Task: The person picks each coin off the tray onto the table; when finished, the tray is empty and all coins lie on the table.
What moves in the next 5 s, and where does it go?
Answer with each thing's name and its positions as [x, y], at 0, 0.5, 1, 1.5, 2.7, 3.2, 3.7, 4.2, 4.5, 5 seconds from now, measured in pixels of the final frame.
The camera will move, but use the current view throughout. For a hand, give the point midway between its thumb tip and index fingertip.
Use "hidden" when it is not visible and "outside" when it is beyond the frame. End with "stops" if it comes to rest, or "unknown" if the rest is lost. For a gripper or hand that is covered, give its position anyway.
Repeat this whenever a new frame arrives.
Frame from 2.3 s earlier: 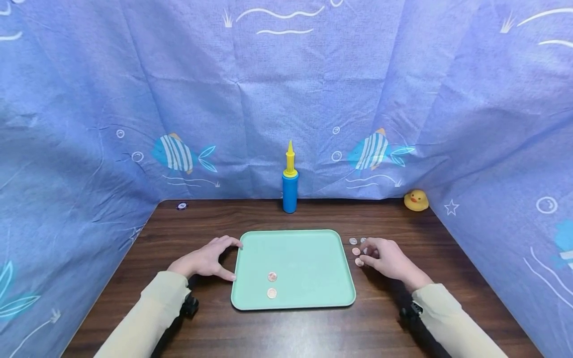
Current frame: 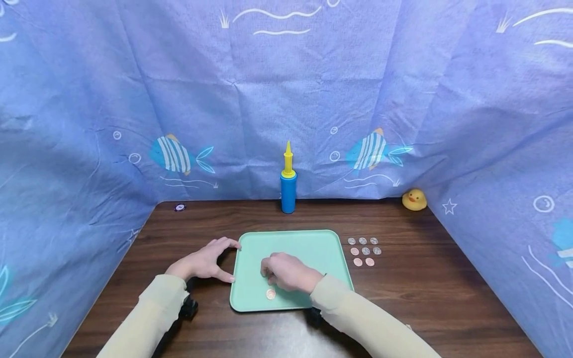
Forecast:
copper coin: [268, 275] [283, 271] [300, 266] [317, 261] [381, 257] stops
right hand: [266, 283] [270, 283] [287, 273] [316, 263] [382, 260] [384, 265] stops

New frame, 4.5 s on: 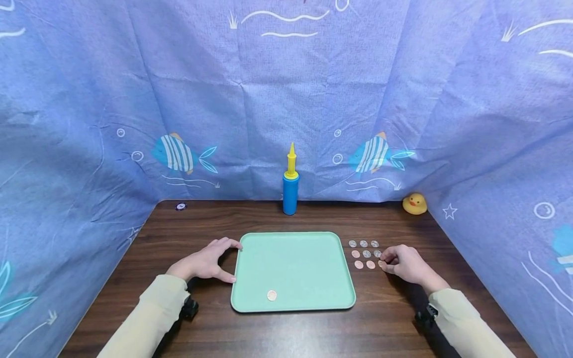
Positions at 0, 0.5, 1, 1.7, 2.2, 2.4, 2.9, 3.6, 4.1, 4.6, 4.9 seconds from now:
right hand: [383, 267] [383, 268] [382, 268] [327, 258] [281, 282] [271, 291] [265, 297] [270, 297] [269, 298] [275, 297] [288, 289]

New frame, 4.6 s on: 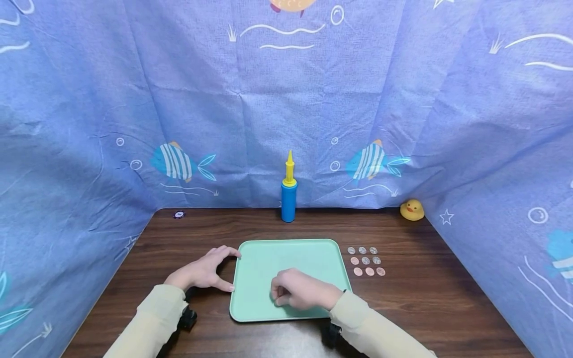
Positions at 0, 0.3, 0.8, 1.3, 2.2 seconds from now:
shiny copper coin: hidden hidden [326, 271] [357, 270] [362, 283]
right hand: [275, 305] [287, 296] [326, 274] [361, 276] [363, 286]

